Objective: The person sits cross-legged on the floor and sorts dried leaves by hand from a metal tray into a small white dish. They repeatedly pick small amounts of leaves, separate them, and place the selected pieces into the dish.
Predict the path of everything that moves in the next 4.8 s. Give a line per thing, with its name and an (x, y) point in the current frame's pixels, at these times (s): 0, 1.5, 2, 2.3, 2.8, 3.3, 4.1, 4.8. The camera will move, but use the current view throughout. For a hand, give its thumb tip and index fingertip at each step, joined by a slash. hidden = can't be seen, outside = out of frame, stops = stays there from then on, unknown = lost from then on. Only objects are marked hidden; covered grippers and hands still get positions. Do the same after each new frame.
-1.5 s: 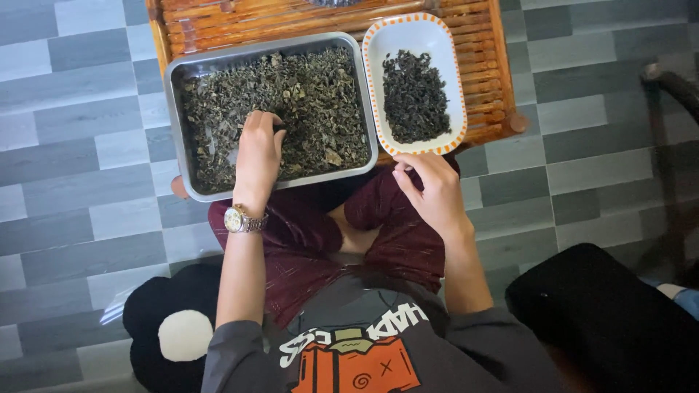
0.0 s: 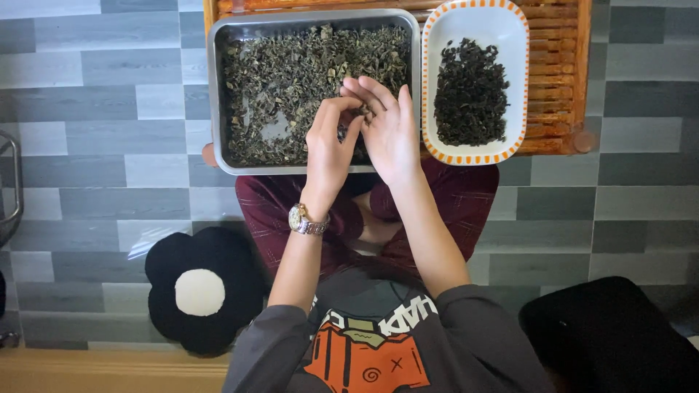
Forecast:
pinch of dried leaves: (365, 111) (362, 115) (339, 108) (347, 116) (414, 122) (480, 128) (503, 138) (497, 134)
left hand: (357, 115)/(357, 102) (352, 116)/(356, 108) (334, 112)/(336, 103) (342, 117)/(343, 109) (431, 126)/(436, 109) (482, 137)/(494, 117) (499, 149)/(508, 131) (494, 130)/(492, 128)
right hand: (405, 85)/(360, 78) (398, 90)/(349, 78) (358, 108)/(345, 95) (355, 123)/(348, 104) (458, 104)/(418, 89) (509, 115)/(478, 94) (543, 124)/(506, 101) (530, 115)/(489, 94)

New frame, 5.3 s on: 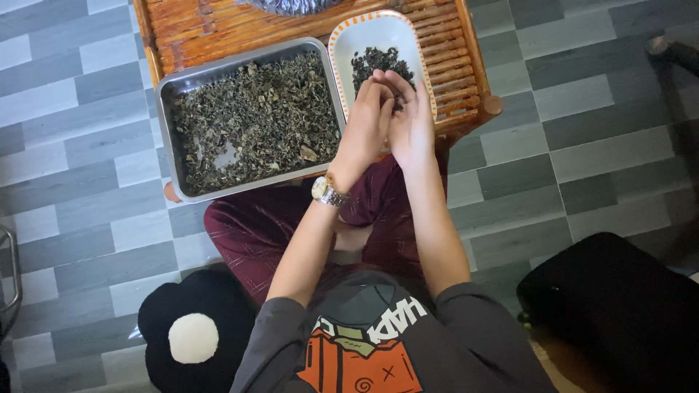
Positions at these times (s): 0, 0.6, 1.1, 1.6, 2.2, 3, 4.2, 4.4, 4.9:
left hand: (389, 100)/(389, 104) (389, 99)/(388, 98) (374, 103)/(378, 94) (284, 129)/(288, 123) (251, 158)/(248, 156) (238, 163)/(236, 161) (330, 240)/(325, 226) (325, 232)/(323, 233) (293, 170)/(280, 158)
right hand: (419, 82)/(388, 73) (412, 82)/(389, 72) (421, 82)/(394, 71) (407, 77)/(375, 78) (367, 126)/(360, 124) (338, 221)/(337, 215) (337, 232)/(332, 221) stops

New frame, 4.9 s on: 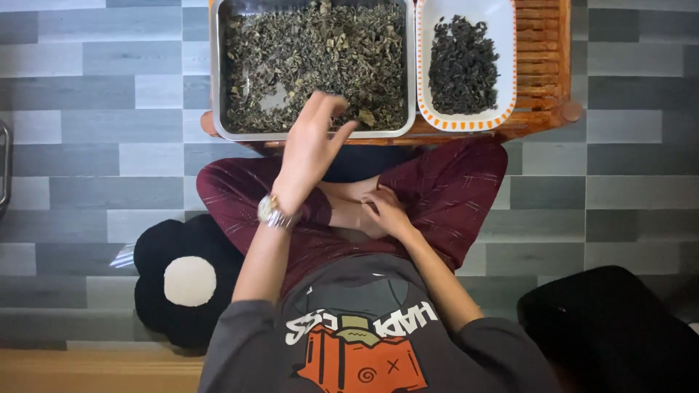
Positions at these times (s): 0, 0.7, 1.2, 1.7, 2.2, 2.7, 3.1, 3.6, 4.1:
left hand: (354, 126)/(346, 110) (390, 99)/(385, 93) (368, 76)/(366, 77) (355, 81)/(360, 77) (366, 86)/(364, 72) (365, 85)/(364, 78) (350, 94)/(345, 82) (319, 95)/(317, 84) (307, 95)/(307, 81)
right hand: (362, 205)/(361, 198) (378, 200)/(376, 190) (370, 98)/(377, 78) (364, 87)/(367, 73) (371, 84)/(370, 72) (375, 87)/(375, 78) (376, 92)/(374, 82) (353, 63)/(354, 47) (323, 46)/(324, 29)

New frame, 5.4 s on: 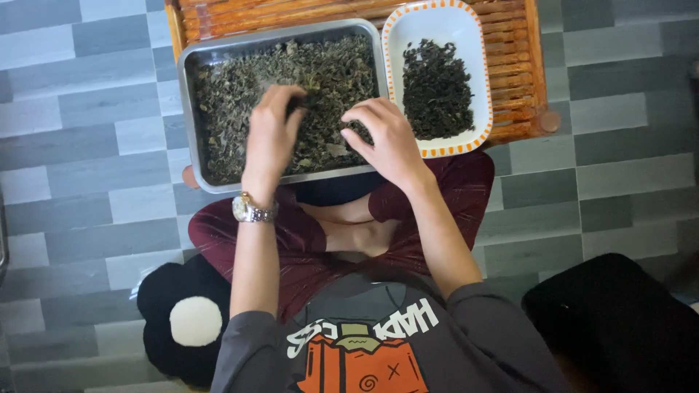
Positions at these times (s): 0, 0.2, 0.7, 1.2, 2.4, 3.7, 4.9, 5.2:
small dried leaf piece: hidden hidden hidden hidden (354, 118) (346, 136) hidden hidden
left hand: (303, 113)/(305, 96) (313, 132)/(309, 104) (297, 126)/(294, 126) (311, 126)/(300, 122) (289, 132)/(290, 132) (347, 144)/(340, 137) (336, 143)/(344, 144) (338, 143)/(346, 144)
right hand: (346, 127)/(344, 120) (347, 130)/(346, 121) (331, 115)/(332, 119) (332, 123)/(329, 111) (357, 117)/(355, 116) (351, 131)/(347, 130) (421, 116)/(430, 102) (347, 146)/(351, 138)

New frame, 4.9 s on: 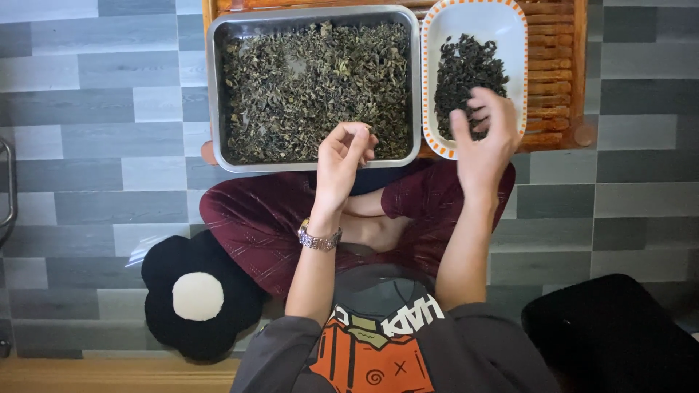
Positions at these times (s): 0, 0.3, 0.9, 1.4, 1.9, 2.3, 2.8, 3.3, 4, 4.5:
left hand: (364, 130)/(372, 133) (366, 131)/(374, 133) (316, 124)/(318, 131) (332, 126)/(330, 129) (382, 137)/(381, 127) (364, 135)/(364, 132) (371, 139)/(368, 134) (368, 134)/(364, 136) (375, 140)/(375, 126) (379, 137)/(381, 136)
right hand: (456, 111)/(468, 97) (376, 135)/(382, 127) (394, 142)/(398, 133) (389, 135)/(397, 135) (403, 125)/(409, 123) (464, 112)/(467, 112) (459, 123)/(459, 123) (389, 139)/(391, 133) (383, 135)/(384, 133) (390, 135)/(388, 136)

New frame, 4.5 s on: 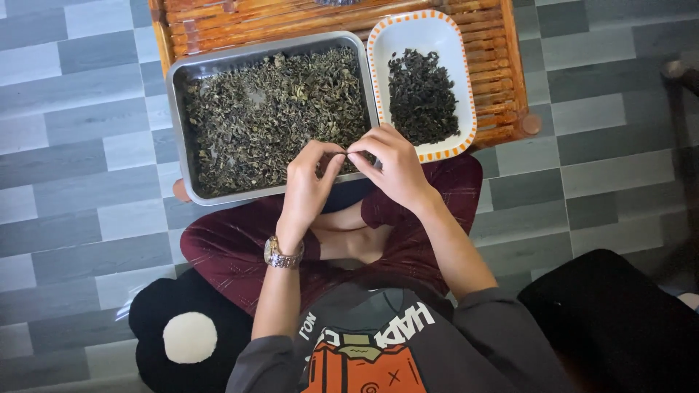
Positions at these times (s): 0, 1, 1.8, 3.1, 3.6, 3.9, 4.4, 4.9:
left hand: (342, 154)/(344, 153) (338, 162)/(339, 163) (328, 171)/(331, 172) (326, 172)/(330, 172) (326, 173)/(329, 173) (325, 173)/(328, 173) (324, 171)/(327, 171) (334, 175)/(335, 171)
right hand: (352, 151)/(350, 152) (424, 122)/(419, 127) (439, 114)/(436, 124) (443, 127)/(451, 115) (439, 123)/(443, 115) (440, 117)/(442, 117) (447, 112)/(448, 113) (431, 132)/(427, 129)

